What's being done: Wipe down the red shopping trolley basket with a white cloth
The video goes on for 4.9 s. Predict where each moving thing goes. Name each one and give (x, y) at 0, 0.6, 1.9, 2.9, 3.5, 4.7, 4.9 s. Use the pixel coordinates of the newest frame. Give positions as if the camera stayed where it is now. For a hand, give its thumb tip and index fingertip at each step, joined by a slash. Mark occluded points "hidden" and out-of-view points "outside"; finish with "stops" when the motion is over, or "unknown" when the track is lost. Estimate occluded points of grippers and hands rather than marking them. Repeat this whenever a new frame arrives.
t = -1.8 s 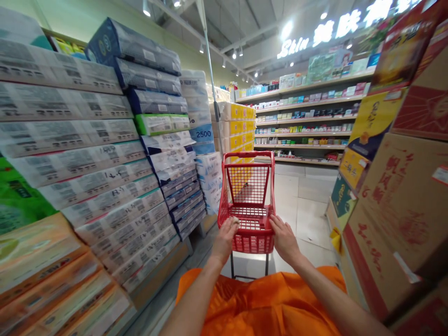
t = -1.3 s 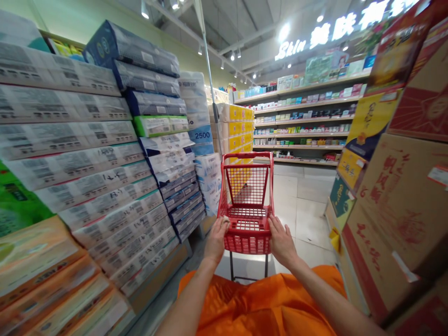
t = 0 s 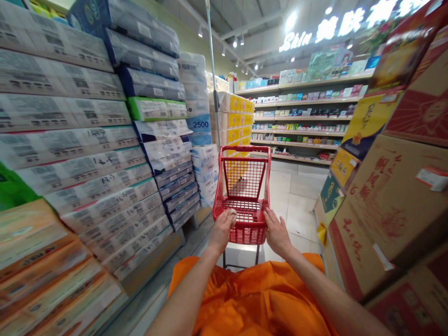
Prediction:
red shopping trolley: (244, 198) (243, 200) (255, 195) stops
white cloth: (232, 214) (266, 212) (244, 218) (261, 228) (277, 239) (248, 241) (232, 223)
left hand: (239, 221)/(241, 214) (218, 230)/(220, 215) (225, 228)/(232, 211) (231, 234)/(239, 216) (241, 238)/(247, 221) (217, 240)/(225, 221) (218, 240)/(226, 220)
right hand: (269, 228)/(262, 212) (268, 222)/(259, 212) (248, 224)/(240, 218) (261, 245)/(255, 238) (281, 248)/(270, 239) (239, 249)/(235, 243) (238, 242)/(230, 235)

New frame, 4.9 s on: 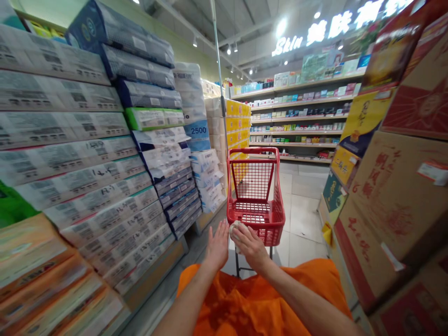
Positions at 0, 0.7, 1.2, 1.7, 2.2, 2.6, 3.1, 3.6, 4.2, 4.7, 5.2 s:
red shopping trolley: (255, 201) (255, 200) (255, 199) (256, 200) (258, 200) (260, 201) (262, 197) (264, 205) (263, 207) (272, 211) (273, 213)
white cloth: (234, 229) (265, 234) (279, 229) (254, 221) (266, 221) (278, 221) (295, 218) (298, 228) (277, 210) (260, 204) (246, 193)
left hand: (221, 247)/(228, 226) (234, 251)/(242, 231) (237, 253)/(246, 233) (233, 239)/(238, 220) (234, 238)/(240, 220) (242, 235)/(245, 220) (272, 235)/(269, 226) (265, 230)/(271, 211) (250, 222)/(252, 201) (243, 219)/(245, 197) (236, 212)/(239, 195)
right hand: (241, 248)/(233, 241) (269, 251)/(258, 243) (282, 252)/(269, 242) (258, 233)/(247, 223) (269, 231)/(261, 221) (274, 237)/(272, 221) (298, 225)/(292, 213) (309, 231)/(301, 222) (284, 221)/(277, 213) (263, 207)/(260, 201) (250, 203)/(245, 195)

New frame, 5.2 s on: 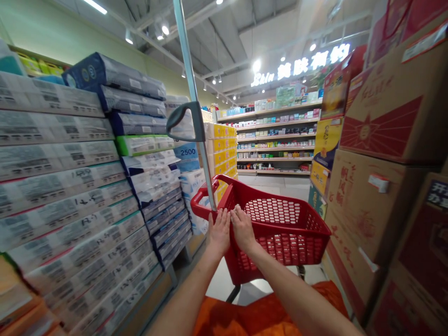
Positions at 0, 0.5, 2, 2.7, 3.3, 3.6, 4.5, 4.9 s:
red shopping trolley: (262, 228) (260, 229) (263, 229) (268, 229) (266, 230) (268, 229) (272, 224) (272, 224)
white cloth: (236, 210) (243, 216) (305, 226) (244, 216) (206, 187) (209, 177) (228, 259) (229, 236)
left hand: (227, 230)/(230, 213) (221, 229)/(224, 213) (233, 231)/(233, 213) (220, 228)/(220, 207) (207, 227)/(206, 205) (208, 226)/(207, 204) (239, 263)/(240, 259) (218, 253)/(218, 243)
right hand: (240, 220)/(235, 212) (245, 225)/(239, 217) (307, 230)/(298, 224) (247, 225)/(240, 214) (210, 197)/(202, 197) (216, 189)/(207, 189) (239, 273)/(230, 257) (231, 247)/(225, 244)

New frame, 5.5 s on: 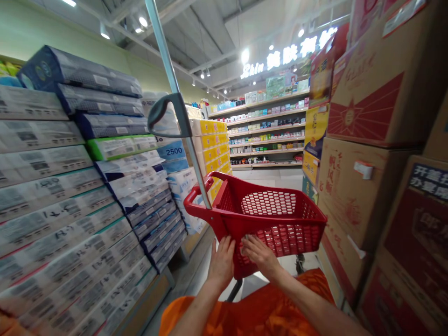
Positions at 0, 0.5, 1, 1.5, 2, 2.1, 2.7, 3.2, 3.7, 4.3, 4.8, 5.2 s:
red shopping trolley: (257, 218) (255, 217) (253, 216) (252, 217) (256, 217) (257, 218) (258, 221) (260, 222) (260, 223) (254, 224) (244, 225) (234, 224)
white cloth: (245, 246) (270, 226) (293, 222) (316, 232) (279, 240) (274, 241) (239, 222) (215, 232) (221, 206) (224, 214) (251, 219) (232, 214)
left hand: (228, 257)/(234, 240) (257, 253)/(259, 234) (272, 254)/(277, 235) (278, 255)/(286, 238) (253, 248)/(255, 229) (246, 248)/(249, 229) (222, 252)/(226, 231) (208, 258)/(209, 235) (215, 227)/(221, 208) (213, 228)/(218, 211) (204, 237)/(206, 214) (205, 239)/(207, 216)
right hand: (251, 248)/(241, 244) (277, 240)/(267, 233) (301, 238)/(290, 229) (322, 243)/(312, 230) (285, 244)/(275, 237) (280, 242)/(269, 235) (249, 235)/(238, 231) (219, 243)/(210, 241) (225, 214)/(216, 208) (228, 217)/(224, 213) (251, 222)/(247, 216) (238, 218)/(227, 213)

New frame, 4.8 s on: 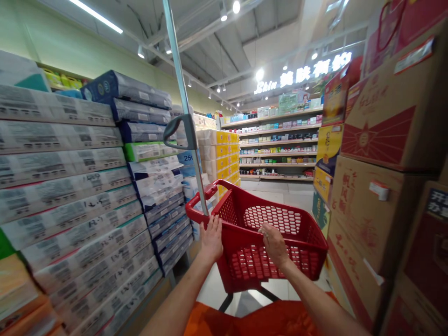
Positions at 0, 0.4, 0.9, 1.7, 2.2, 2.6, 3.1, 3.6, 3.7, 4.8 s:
red shopping trolley: (258, 234) (248, 233) (247, 234) (252, 238) (252, 239) stops
white cloth: (264, 230) (245, 223) (242, 226) (267, 229) (279, 232) (198, 172) (188, 170) (189, 162) (191, 191) (196, 207)
left hand: (219, 242)/(221, 220) (219, 244)/(222, 222) (215, 247)/(218, 225) (222, 250)/(221, 228) (220, 253)/(220, 228) (194, 235)/(194, 217) (192, 242)/(192, 218) stops
right hand: (264, 232)/(260, 227) (250, 228)/(240, 222) (249, 234)/(239, 228) (272, 233)/(269, 222) (280, 238)/(273, 228) (206, 185)/(197, 177) (198, 181)/(185, 177) (200, 178)/(187, 171) (203, 199)/(189, 195) (207, 210)/(193, 203)

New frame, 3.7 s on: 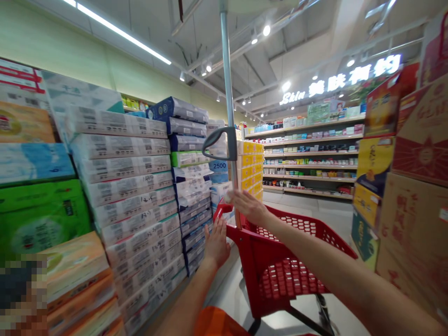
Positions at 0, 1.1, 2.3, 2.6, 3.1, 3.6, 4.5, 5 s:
red shopping trolley: (282, 256) (282, 252) (283, 251) (283, 249) (281, 246) (278, 245) (286, 251) (279, 252)
white cloth: (229, 196) (232, 211) (268, 232) (260, 234) (291, 231) (312, 228) (284, 221) (262, 221)
left hand: (225, 244)/(226, 221) (225, 244)/(226, 221) (229, 232)/(229, 221) (231, 231)/(230, 224) (268, 244)/(265, 225) (277, 244)/(269, 220) (293, 243)/(284, 216) (265, 225)/(270, 222)
right hand: (239, 204)/(227, 199) (241, 215)/(230, 207) (279, 247)/(270, 231) (273, 254)/(261, 239) (294, 241)/(285, 235) (322, 235)/(307, 226) (291, 221)/(281, 209) (297, 232)/(296, 217)

